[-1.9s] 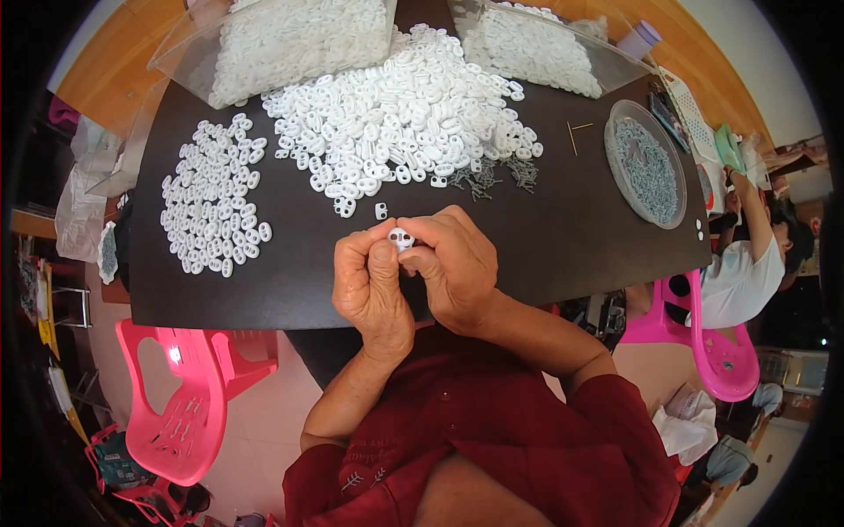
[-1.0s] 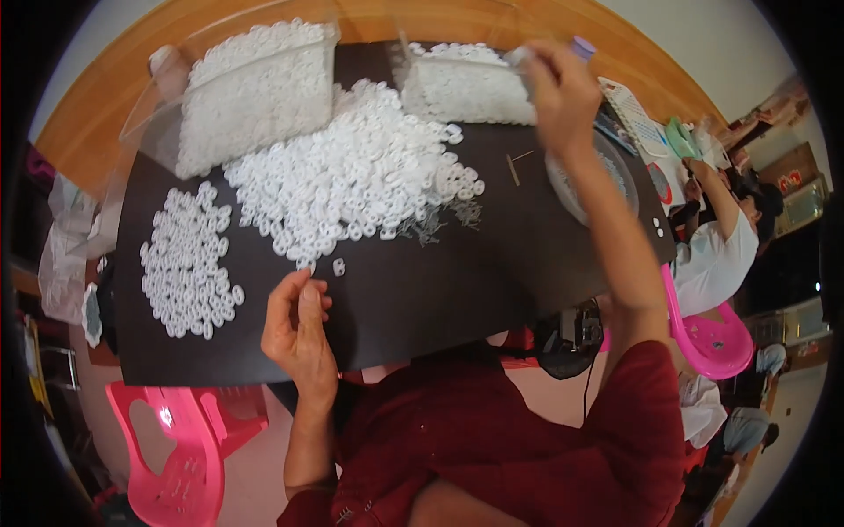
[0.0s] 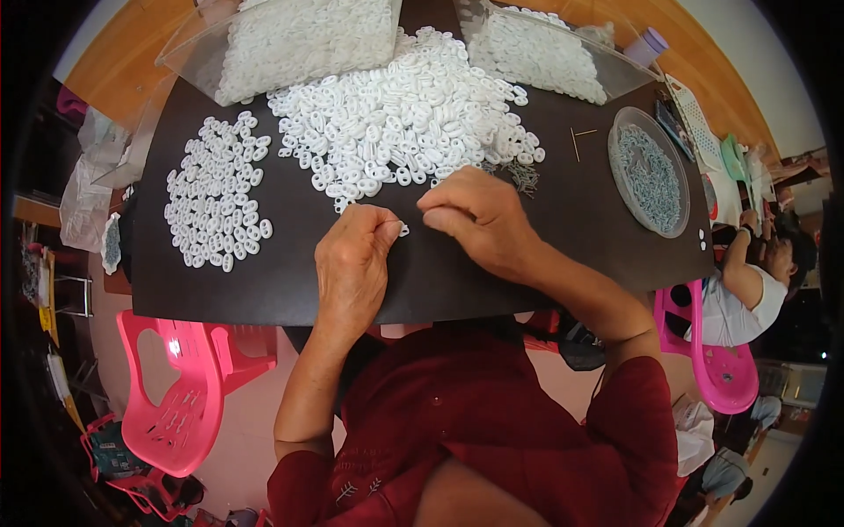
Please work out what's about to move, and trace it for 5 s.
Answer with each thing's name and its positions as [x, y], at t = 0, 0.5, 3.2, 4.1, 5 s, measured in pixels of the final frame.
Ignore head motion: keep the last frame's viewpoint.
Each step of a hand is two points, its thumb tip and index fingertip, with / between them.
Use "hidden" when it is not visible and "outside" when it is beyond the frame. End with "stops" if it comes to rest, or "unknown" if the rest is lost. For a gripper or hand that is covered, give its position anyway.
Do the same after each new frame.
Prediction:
white plastic cord lock insert: [402, 229] [403, 240] hidden [393, 245] [391, 248]
left hand: [393, 226]/[386, 224] [407, 236]/[408, 240] unknown
right hand: [436, 213]/[432, 203] [433, 238]/[430, 234] [441, 220]/[442, 215] [417, 248]/[415, 232] [405, 250]/[403, 232]

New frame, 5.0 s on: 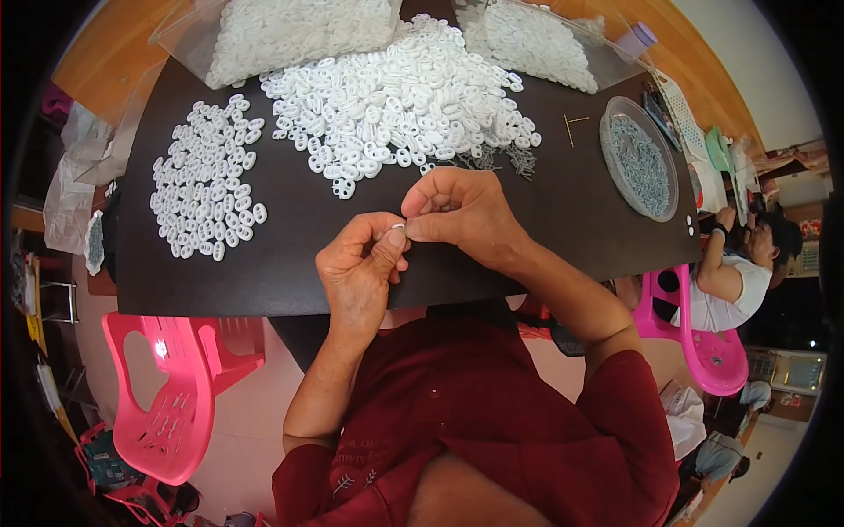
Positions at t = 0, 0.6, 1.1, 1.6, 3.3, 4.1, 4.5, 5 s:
white plastic cord lock insert: [398, 227] [390, 220] [381, 223] hidden [347, 211] [370, 218] stops
white oval cord lock shell: hidden hidden hidden hidden [386, 222] [390, 200] [384, 200] [383, 205]
small metal spring: [404, 223] [399, 221] [393, 220] hidden [357, 204] [380, 213] [379, 212] hidden
left hand: [400, 227]/[405, 224] [387, 219]/[396, 217] [381, 222]/[385, 219] unknown
right hand: [410, 230]/[407, 213] [405, 220]/[404, 216] [424, 176]/[417, 168] [396, 166]/[391, 154] [394, 226]/[383, 216] [400, 198]/[391, 200] [395, 200]/[383, 191] [394, 208]/[384, 196]

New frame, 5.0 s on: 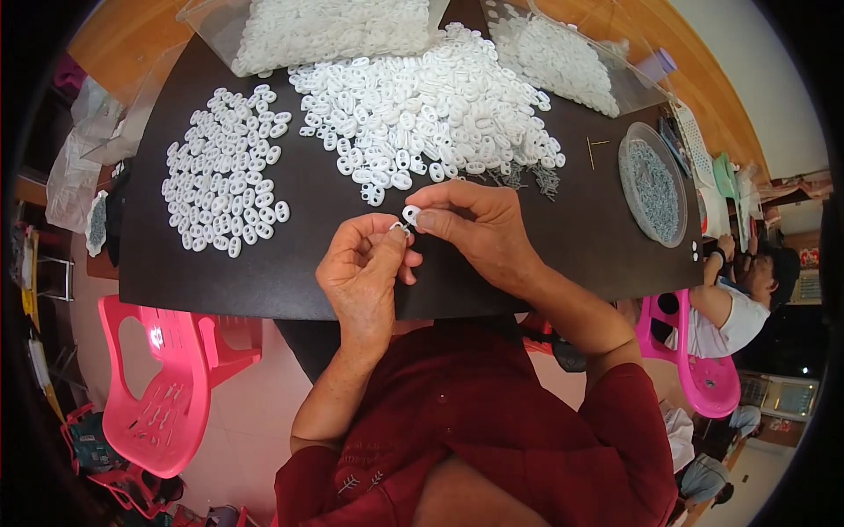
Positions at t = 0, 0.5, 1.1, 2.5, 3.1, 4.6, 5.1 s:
white oval cord lock shell: [411, 215] [407, 218] [408, 219] [405, 221] [401, 228] [387, 232] [388, 232]
left hand: [397, 228]/[397, 221] [402, 226]/[398, 204] [396, 224]/[395, 203] [393, 223]/[392, 205] [387, 233]/[384, 208] [371, 239]/[373, 215] [369, 240]/[374, 217]
right hand: [423, 218]/[414, 205] [422, 228]/[414, 210] [416, 233]/[414, 205] [412, 237]/[413, 203] [403, 246]/[410, 211] [399, 246]/[397, 215] [397, 246]/[401, 218]

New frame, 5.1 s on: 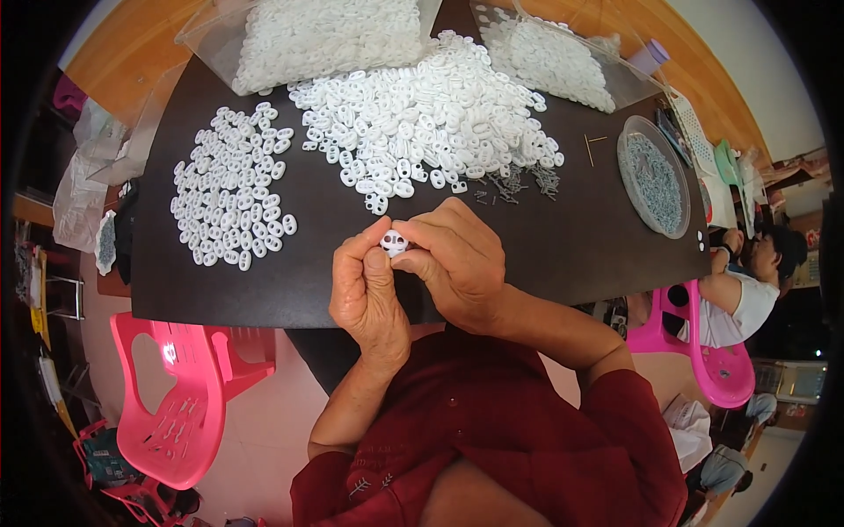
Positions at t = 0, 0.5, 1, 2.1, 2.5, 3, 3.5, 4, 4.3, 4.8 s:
white plastic cord lock insert: [394, 248] [390, 253] [387, 257] [459, 186] hidden hidden hidden hidden hidden hidden
white oval cord lock shell: [393, 240] [390, 246] [387, 249] [458, 182] hidden hidden hidden hidden hidden hidden
white plastic cord lock insert: [459, 187] [459, 187] [459, 187] [459, 187] [459, 187] [447, 203] [434, 221] [426, 230] [422, 229] [412, 238]
right hand: [402, 252]/[404, 225] [398, 258]/[400, 230] [394, 263]/[396, 232] [478, 184]/[482, 173] [595, 47]/[589, 33] [463, 197]/[467, 188] [442, 223]/[452, 218] [439, 227]/[435, 228] [435, 230]/[426, 212] [496, 187]/[490, 178]

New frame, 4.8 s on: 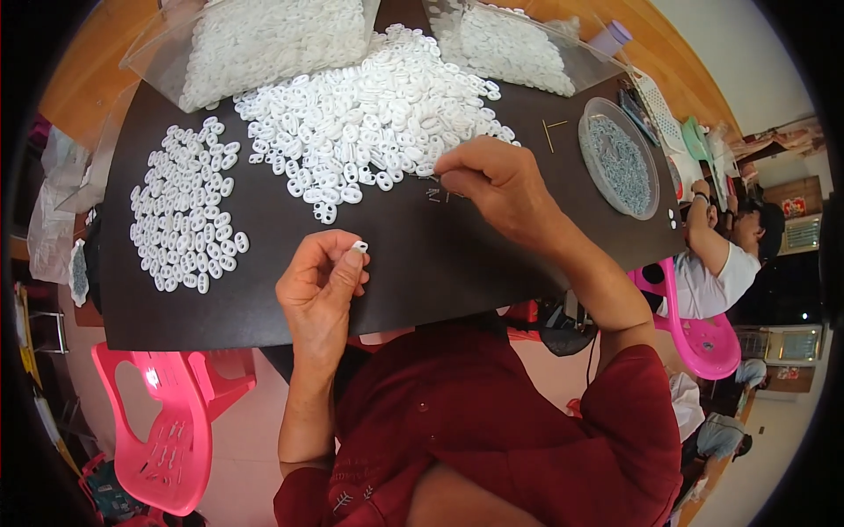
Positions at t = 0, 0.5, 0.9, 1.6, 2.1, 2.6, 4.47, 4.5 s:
white plastic cord lock insert: [360, 246] [360, 246] [353, 243] [348, 247] [351, 248] [342, 246] stops
right hand: [448, 183]/[441, 174] [441, 205]/[443, 199] [421, 217]/[426, 214] [377, 243]/[366, 225] [370, 243]/[367, 227] [365, 243]/[358, 225] [359, 239]/[363, 238] [358, 240]/[362, 238]

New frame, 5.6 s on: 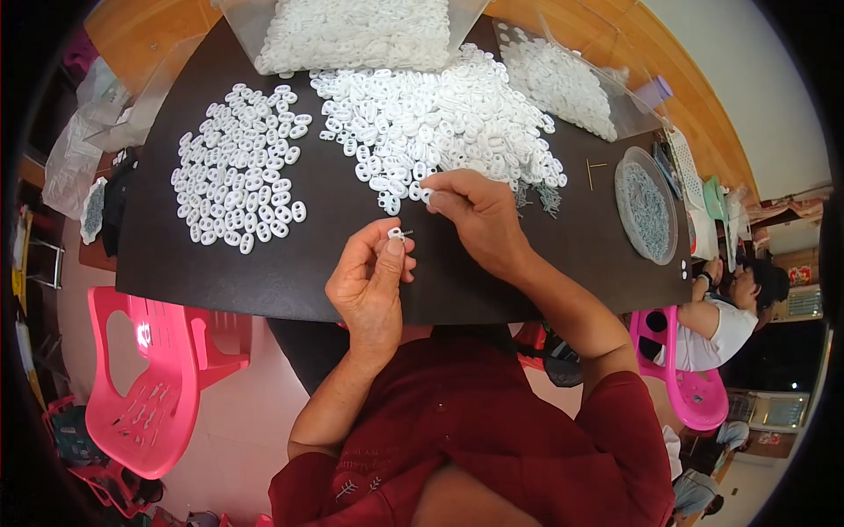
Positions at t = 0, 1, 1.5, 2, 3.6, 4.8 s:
white plastic cord lock insert: [396, 235] [395, 234] [396, 236] [397, 234] [412, 230] [413, 248]
white oval cord lock shell: [427, 195] [411, 218] [409, 219] [407, 222] [413, 221] [411, 236]
right hand: [430, 200]/[429, 191] [421, 214]/[412, 208] [418, 218]/[411, 210] [420, 222]/[413, 212] [428, 231]/[420, 206] [419, 251]/[418, 217]

